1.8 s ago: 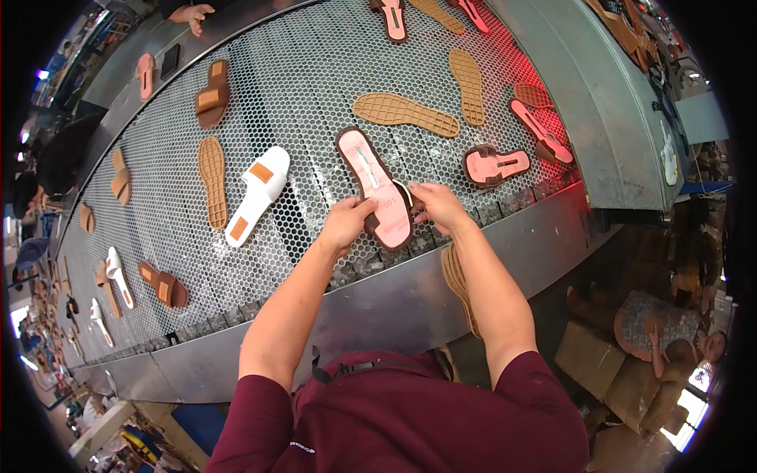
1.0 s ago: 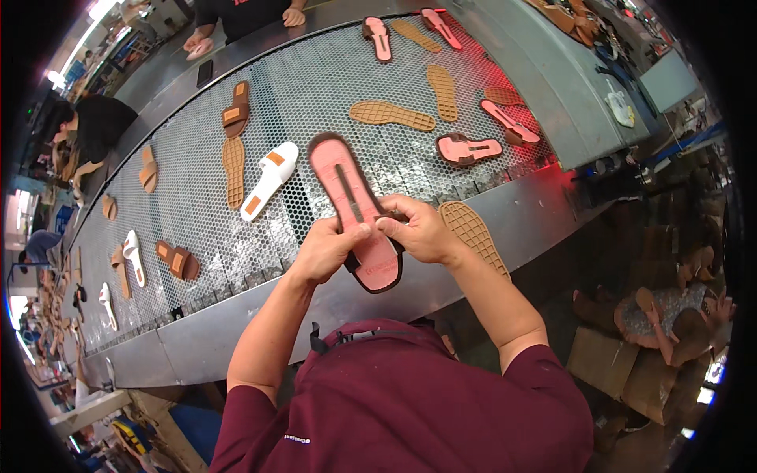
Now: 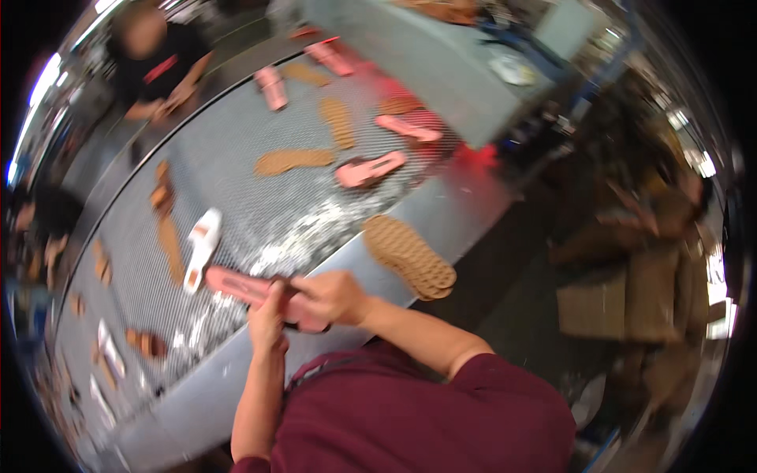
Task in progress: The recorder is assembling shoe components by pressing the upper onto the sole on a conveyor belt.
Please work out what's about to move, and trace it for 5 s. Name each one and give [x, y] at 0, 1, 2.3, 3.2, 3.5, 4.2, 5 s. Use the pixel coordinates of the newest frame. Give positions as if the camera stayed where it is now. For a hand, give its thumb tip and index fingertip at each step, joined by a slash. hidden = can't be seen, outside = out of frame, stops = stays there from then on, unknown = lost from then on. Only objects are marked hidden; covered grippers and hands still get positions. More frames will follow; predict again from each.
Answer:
brown sandal upper with pink underside: [267, 298] [281, 315] [245, 359] [266, 279] [275, 278] [296, 272] [305, 282]
tan rubber sole: [170, 246] [170, 246] [222, 254] [288, 300] [292, 298] [301, 292] [313, 294]
left hand: [280, 283]/[283, 280] [288, 327]/[258, 299] [214, 346]/[218, 340] [265, 292]/[263, 282] [273, 290]/[269, 282] [282, 283]/[281, 277] [286, 290]/[287, 289]
right hand: [301, 299]/[299, 283] [275, 320]/[270, 306] [232, 265]/[224, 260] [302, 306]/[300, 306] [304, 304]/[303, 307] [314, 298]/[313, 302] [335, 299]/[336, 296]

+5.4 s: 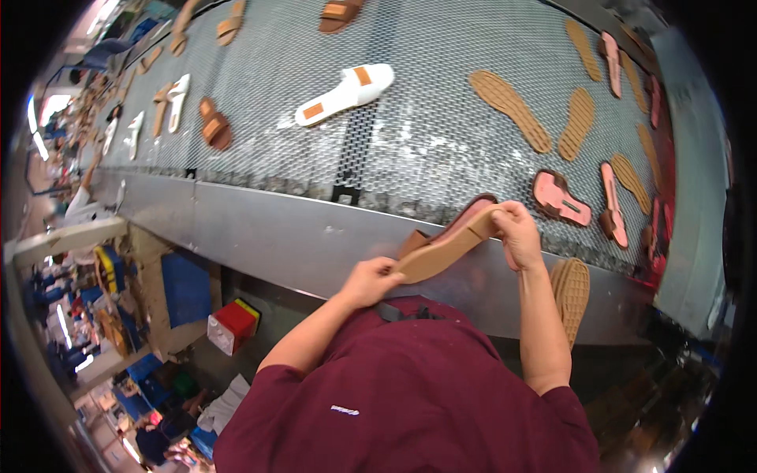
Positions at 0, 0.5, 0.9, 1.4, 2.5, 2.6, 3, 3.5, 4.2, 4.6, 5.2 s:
brown sandal upper with pink underside: [450, 227] [429, 240] [437, 258] [445, 264] [391, 142] stops
tan rubber sole: [447, 248] [457, 257] [454, 262] [462, 256] hidden hidden hidden hidden hidden hidden hidden
brown sandal upper with pink underside: [561, 199] [561, 199] [561, 199] [561, 199] [471, 216] [462, 213] [437, 232] [463, 233] [491, 211] [498, 218] [506, 240]
tan rubber sole: [511, 110] [511, 110] [511, 110] [511, 110] [511, 110] [511, 110] [503, 108] [526, 219] [484, 253] [489, 254] [498, 267]
left hand: [400, 277]/[397, 270] [420, 257]/[425, 211] [436, 268]/[451, 219] [457, 270]/[462, 226] [460, 185]/[464, 179] [444, 185]/[447, 179] [420, 198]/[421, 194] [453, 200]/[452, 191] [486, 226]/[478, 207] [488, 227]/[486, 215] [501, 243]/[495, 231]
right hand: [489, 218]/[490, 208] [446, 261]/[456, 211] [448, 272]/[463, 226] [450, 274]/[469, 234] [483, 264]/[501, 231] [485, 246]/[504, 207] [507, 136]/[521, 115] [525, 230]/[513, 220] [482, 263]/[474, 258] [487, 264]/[479, 260] [495, 275]/[491, 271]

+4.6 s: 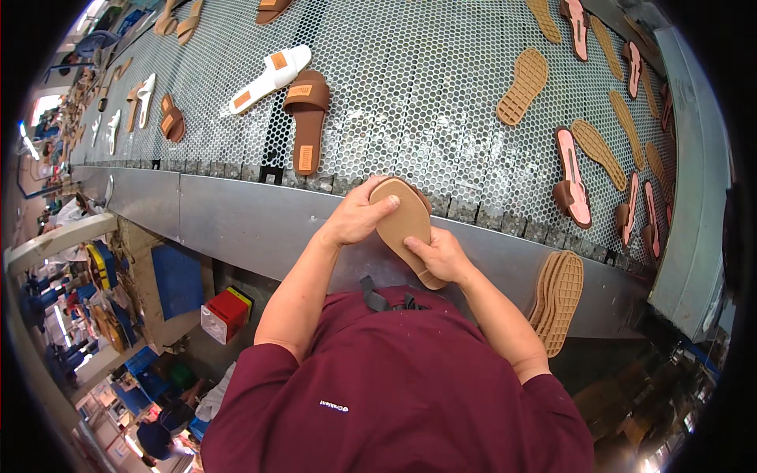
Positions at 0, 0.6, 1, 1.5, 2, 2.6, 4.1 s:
brown sandal upper with pink underside: [414, 189] [424, 214] [423, 214] [455, 205] [455, 252] [460, 269] [385, 109]
tan rubber sole: [406, 229] [413, 243] [419, 237] [484, 234] [480, 261] [479, 262] hidden
left hand: [396, 199]/[400, 186] [409, 216]/[408, 204] [386, 219]/[383, 208] [429, 282]/[427, 265] [451, 263]/[467, 217] [462, 268]/[472, 223] [401, 206]/[390, 183]
right hand: [407, 240]/[403, 237] [415, 253]/[415, 248] [459, 257]/[465, 244] [465, 229]/[488, 186] [459, 271]/[478, 220] [464, 272]/[483, 227] [573, 223]/[568, 218]

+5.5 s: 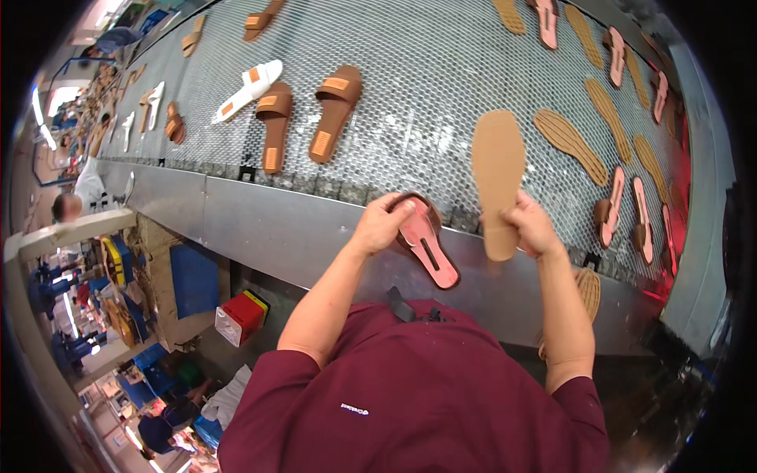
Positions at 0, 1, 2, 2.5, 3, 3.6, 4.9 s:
brown sandal upper with pink underside: [425, 240] [444, 208] [456, 231] [482, 241] [489, 248] [488, 278] [506, 270]
tan rubber sole: [499, 182] [446, 253] [461, 264] [493, 266] [520, 267] [522, 277] [556, 279]
left hand: [411, 205]/[416, 201] [439, 223]/[435, 207] [448, 236]/[445, 227] [436, 267]/[432, 261] [469, 284]/[462, 271] [498, 276]/[511, 232] [533, 273]/[533, 250]
right hand: [500, 209]/[488, 191] [443, 267]/[439, 259] [454, 276]/[456, 272] [529, 252]/[528, 244] [504, 250]/[518, 211] [503, 277]/[519, 233] [537, 285]/[554, 235]

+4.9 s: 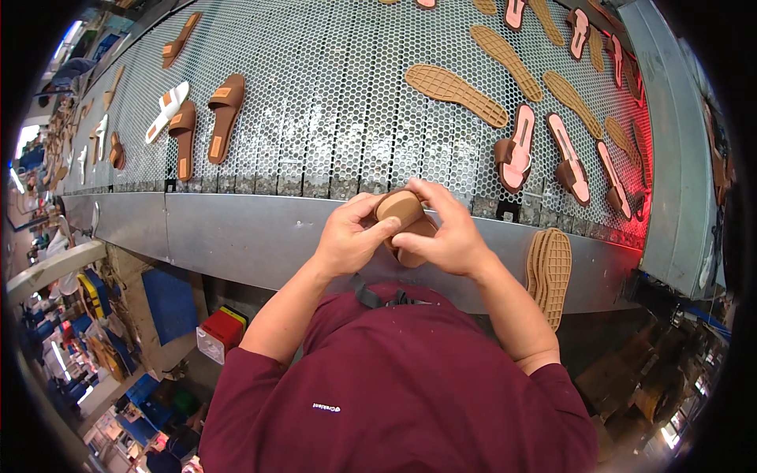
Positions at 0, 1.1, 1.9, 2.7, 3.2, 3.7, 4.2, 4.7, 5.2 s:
brown sandal upper with pink underside: [390, 231] [303, 100] stops
brown sandal upper with pink underside: [516, 148] [516, 148] [512, 173] [379, 203] [426, 223] [438, 194] [455, 183] [477, 194] [487, 210]
tan rubber sole: [457, 93] [457, 93] [457, 93] [457, 93] [478, 138] [463, 230] [458, 232] [466, 233] [472, 239]
left hand: [396, 224]/[397, 200] [437, 198]/[429, 194] [470, 200]/[474, 191] [341, 186]/[345, 170] [407, 194]/[407, 186] [445, 201]/[434, 178] [451, 202]/[443, 189] [458, 198]/[453, 193] [467, 212]/[458, 193]
right hand: [401, 236]/[412, 178] [526, 166]/[529, 162] [507, 185]/[496, 176] [480, 158]/[507, 127] [483, 163]/[472, 142] [463, 250]/[455, 240] [456, 250]/[450, 244] [462, 250]/[456, 247] [466, 256]/[460, 253]

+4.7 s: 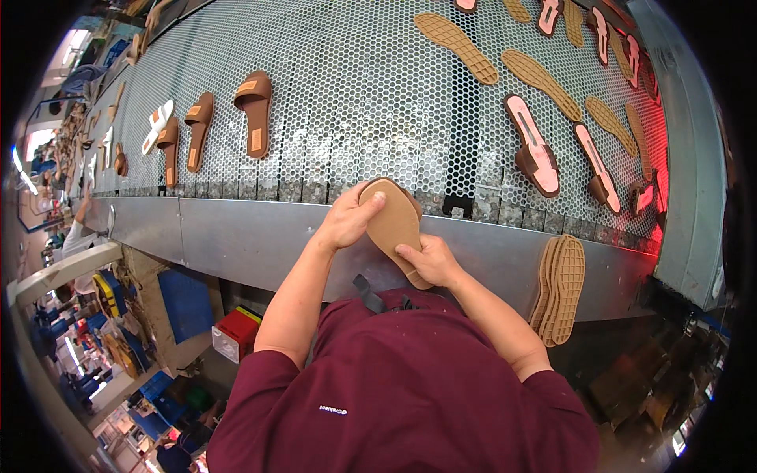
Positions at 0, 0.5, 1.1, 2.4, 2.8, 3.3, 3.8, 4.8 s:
brown sandal upper with pink underside: [400, 188] [411, 204] [408, 215] [443, 251] [448, 260] [461, 265] [468, 250] hidden
tan rubber sole: [395, 231] [400, 237] [407, 239] [467, 256] [473, 255] [484, 256] [490, 242] hidden
left hand: [383, 194]/[387, 189] [390, 207]/[386, 189] [382, 216]/[380, 205] [447, 268]/[455, 215] [459, 266]/[465, 216] [463, 249]/[467, 223] [464, 247]/[472, 221] [518, 158]/[507, 161]
right hand: [398, 248]/[398, 245] [403, 255]/[403, 252] [438, 263]/[446, 254] [459, 267]/[472, 218] [464, 266]/[477, 219] [487, 253]/[485, 214] [500, 243]/[500, 222] [530, 177]/[529, 173]

